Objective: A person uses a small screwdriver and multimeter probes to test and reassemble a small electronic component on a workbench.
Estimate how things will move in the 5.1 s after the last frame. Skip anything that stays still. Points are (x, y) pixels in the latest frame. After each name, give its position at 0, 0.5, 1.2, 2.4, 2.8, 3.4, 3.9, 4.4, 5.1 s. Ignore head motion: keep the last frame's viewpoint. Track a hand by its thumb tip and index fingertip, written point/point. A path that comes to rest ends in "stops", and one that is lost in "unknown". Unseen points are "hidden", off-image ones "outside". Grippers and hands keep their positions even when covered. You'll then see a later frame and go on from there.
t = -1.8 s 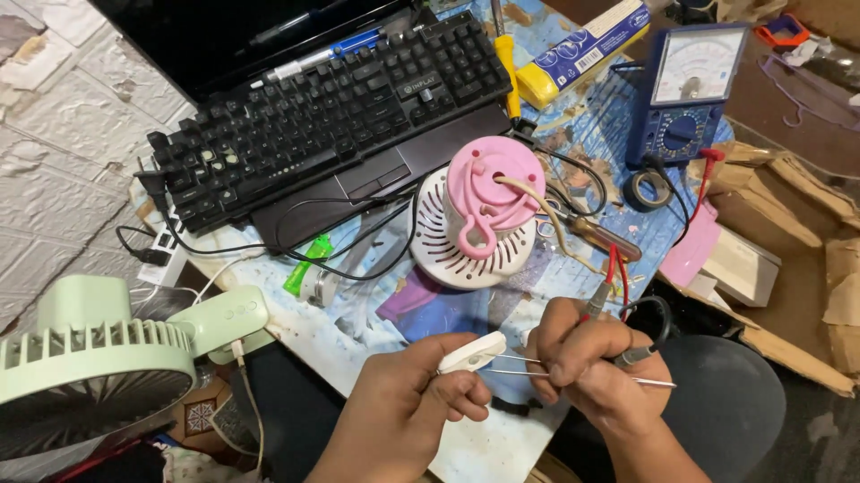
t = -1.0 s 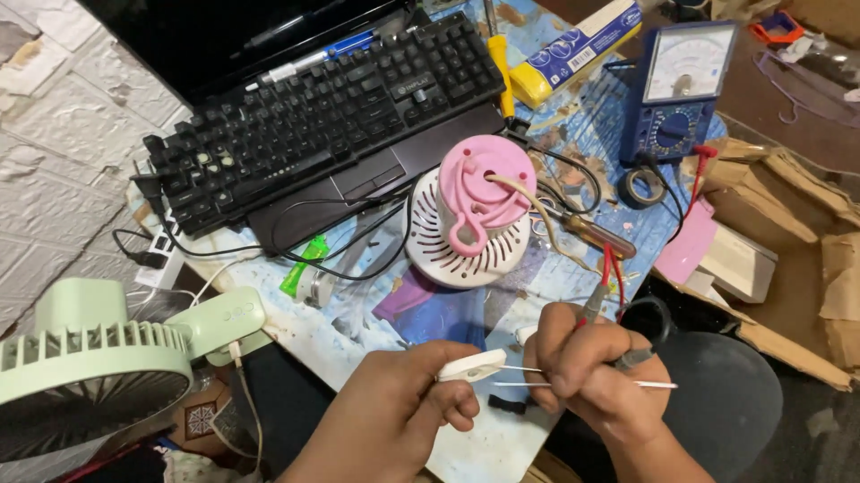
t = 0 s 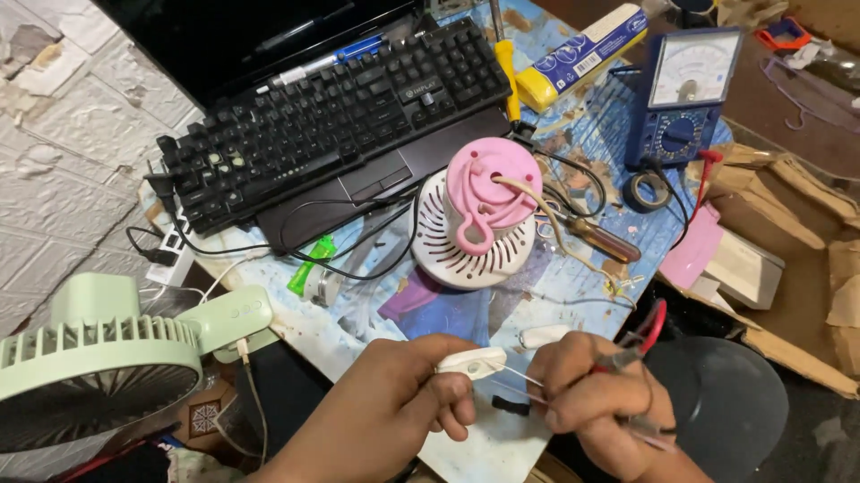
small white plastic switch housing: (472, 362) (470, 360) (465, 359) (458, 345) (452, 327) (453, 325) (459, 314) (463, 317) (477, 338)
metal tweezers: (586, 412) (566, 413) (560, 408) (495, 373) (480, 357) (495, 353) (483, 342) (556, 384) (566, 379)
red-tipped multimeter probe: (613, 362) (599, 374) (581, 357) (568, 392) (535, 399) (568, 398) (545, 394) (585, 341) (582, 323)
black-tipped multimeter probe: (637, 427) (622, 434) (604, 418) (580, 450) (544, 444) (567, 444) (542, 436) (591, 393) (606, 377)
left hand: (464, 376)/(489, 378) (464, 378)/(493, 364) (460, 377)/(484, 373) (455, 366)/(478, 333) (444, 348)/(462, 338) (452, 344)/(468, 328) (458, 332)/(472, 319) (457, 333)/(476, 312) (461, 357)/(489, 332)
right hand: (589, 413)/(557, 412) (539, 424)/(537, 396) (528, 412)/(512, 394) (505, 397)/(499, 360) (486, 382)/(498, 381) (496, 376)/(504, 370) (483, 359)/(497, 370) (510, 386)/(513, 366) (525, 380)/(521, 369)

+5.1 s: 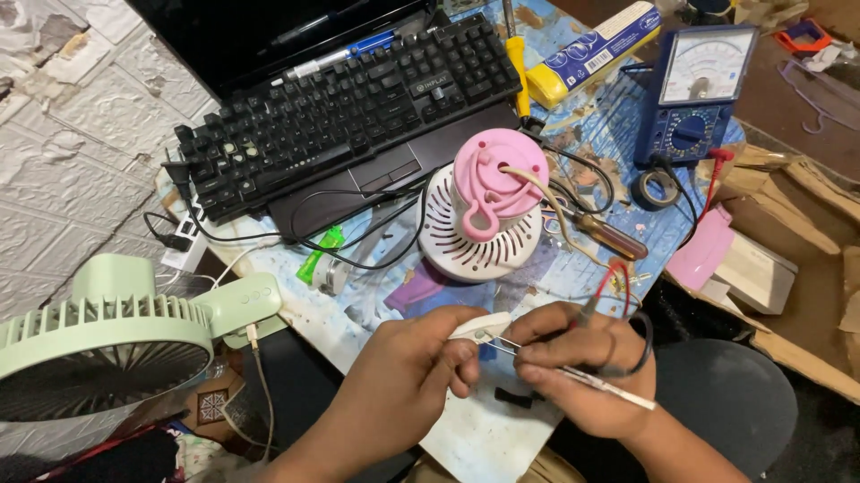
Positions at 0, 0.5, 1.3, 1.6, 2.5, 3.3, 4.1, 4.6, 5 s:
small white plastic switch housing: (480, 327) (482, 338) (476, 346) (472, 339) (464, 325) (475, 321) (469, 320) (470, 326) (472, 330)
metal tweezers: (567, 370) (596, 378) (588, 373) (591, 379) (592, 368) (552, 389) (489, 349) (492, 351) (494, 355)
red-tipped multimeter probe: (585, 315) (586, 310) (544, 315) (548, 314) (538, 317) (574, 322) (578, 366) (581, 358) (583, 356)
black-tipped multimeter probe: (607, 369) (624, 364) (582, 345) (582, 355) (580, 345) (582, 390) (573, 428) (584, 421) (589, 421)
left hand: (464, 346)/(492, 322) (466, 345)/(491, 332) (458, 360)/(471, 351) (448, 348)/(468, 333) (442, 345)/(460, 309) (448, 326)/(473, 309) (442, 320)/(469, 309) (445, 320)/(472, 319) (450, 324)/(477, 322)
right hand: (526, 370)/(523, 359) (572, 376)/(548, 378) (533, 366)/(525, 380) (539, 369)/(541, 383) (538, 371)/(538, 378) (525, 377)/(506, 373) (510, 374)/(491, 337) (519, 376)/(498, 336) (526, 378)/(504, 338)

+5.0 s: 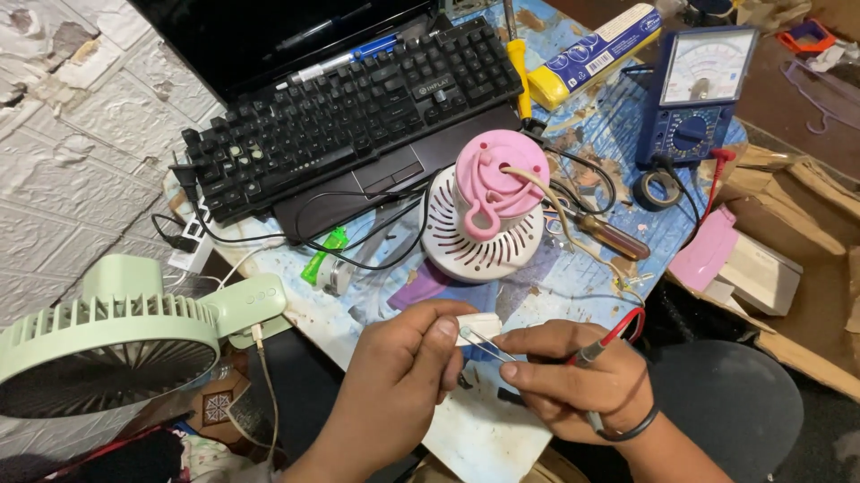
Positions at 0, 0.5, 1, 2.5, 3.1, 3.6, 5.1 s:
small white plastic switch housing: (476, 327) (475, 343) (479, 335) (480, 322) (476, 316) (438, 297) (460, 292)
metal tweezers: (497, 353) (526, 375) (503, 354) hidden hidden hidden (504, 287)
red-tipped multimeter probe: (586, 354) (619, 351) (584, 340) (549, 284) (556, 287) (580, 308) (566, 363)
black-tipped multimeter probe: (593, 419) (644, 419) (602, 407) (548, 331) (543, 329) (571, 343) (529, 381)
left hand: (453, 321)/(481, 320) (453, 327)/(481, 341) (457, 324)/(482, 329) (464, 336)/(473, 318) (473, 324)/(485, 298) (431, 314)/(431, 283) (453, 296)/(461, 282)
right hand: (529, 376)/(507, 336) (564, 385)/(523, 344) (527, 386)/(515, 337) (490, 335)/(490, 293) (500, 329)/(497, 290) (595, 339)/(532, 292) (495, 380)/(499, 351)

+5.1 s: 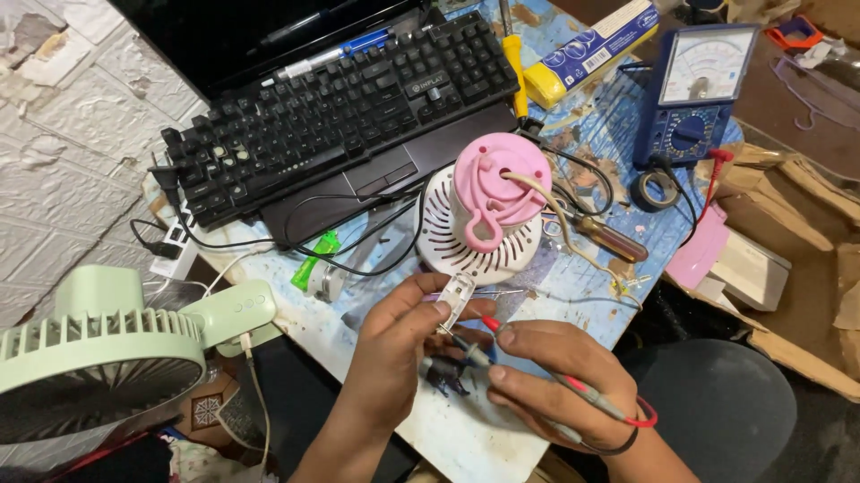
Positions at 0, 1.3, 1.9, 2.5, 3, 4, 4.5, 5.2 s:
red-tipped multimeter probe: (564, 376) (562, 348) (563, 349) (563, 352) (560, 352) (542, 385) (539, 406) (550, 417)
black-tipped multimeter probe: (527, 394) (541, 380) (541, 381) (537, 381) (532, 380) (517, 410) (512, 426) (516, 428)
left hand: (446, 304)/(455, 288) (447, 310)/(451, 291) (450, 310)/(454, 290) (451, 309)/(455, 290) (450, 309)/(454, 296) (447, 311)/(451, 295) (457, 325)/(458, 315) (456, 330)/(452, 320)
right hand: (491, 393)/(496, 364) (506, 380)/(503, 347) (504, 377)/(507, 341) (504, 373)/(498, 333) (498, 365)/(489, 333) (475, 380)/(472, 347) (498, 386)/(485, 357) (484, 389)/(484, 372)

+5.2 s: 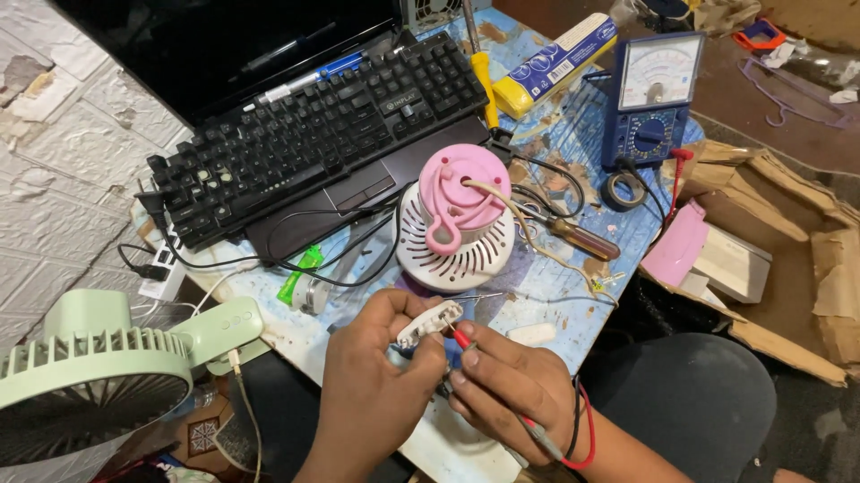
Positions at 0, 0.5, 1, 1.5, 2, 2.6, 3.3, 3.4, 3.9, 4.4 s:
small white plastic switch housing: (430, 322) (431, 320) (437, 314) (442, 319) (438, 320) (468, 334) (464, 353) (465, 359) (465, 352) (466, 369)
red-tipped multimeter probe: (523, 417) (524, 417) (528, 406) (534, 408) (588, 373) (541, 298) (537, 304) (537, 305) (544, 310) (576, 352)
black-tipped multimeter probe: (490, 431) (491, 431) (494, 422) (502, 428) (569, 415) (537, 349) (518, 359) (520, 361) (529, 364) (550, 422)
left hand: (430, 339)/(427, 329) (437, 335)/(427, 329) (439, 330)/(437, 316) (444, 335)/(439, 313) (442, 336)/(443, 315) (459, 349)/(457, 329) (458, 365)/(450, 359) (462, 373)/(456, 364) (458, 368)/(460, 345) (445, 382)/(444, 367)
right hand: (459, 394)/(457, 378) (460, 392)/(462, 376) (468, 387)/(460, 369) (470, 386)/(467, 371) (548, 409)/(520, 380) (486, 334)/(472, 330) (487, 351)/(469, 341) (487, 356)/(469, 345) (487, 352)/(469, 338) (494, 382)/(481, 350)

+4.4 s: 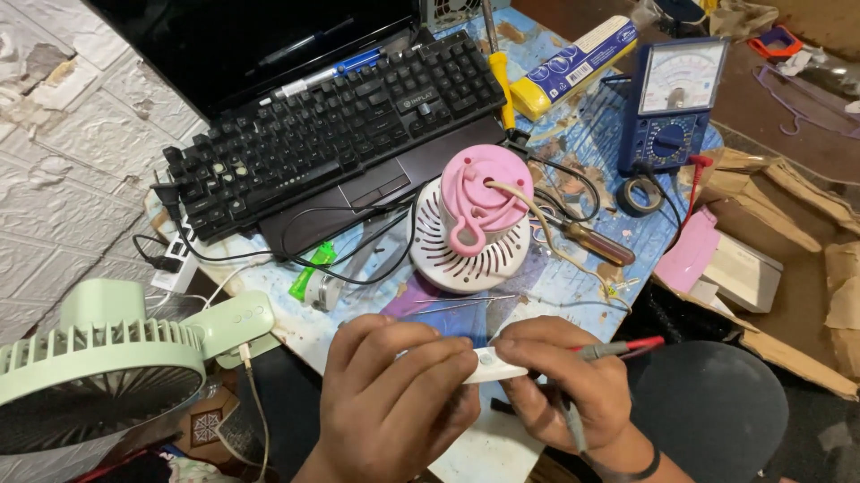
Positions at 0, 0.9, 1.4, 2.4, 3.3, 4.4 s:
small white plastic switch housing: (489, 365) (486, 398) (482, 397) (491, 380) (480, 362) (481, 365)
red-tipped multimeter probe: (599, 352) (579, 389) (585, 394) (584, 358) (560, 329) (561, 322)
black-tipped multimeter probe: (572, 421) (544, 453) (547, 453) (557, 423) (556, 399) (562, 394)
left hand: (472, 378)/(469, 363) (454, 392)/(472, 377) (450, 397)/(470, 378) (480, 395)/(484, 371) (458, 382)/(476, 343) (472, 380)/(473, 358)
right hand: (515, 380)/(502, 347) (500, 416)/(490, 374) (504, 412)/(494, 372) (508, 387)/(498, 353) (504, 367)/(482, 344) (491, 372)/(485, 354)

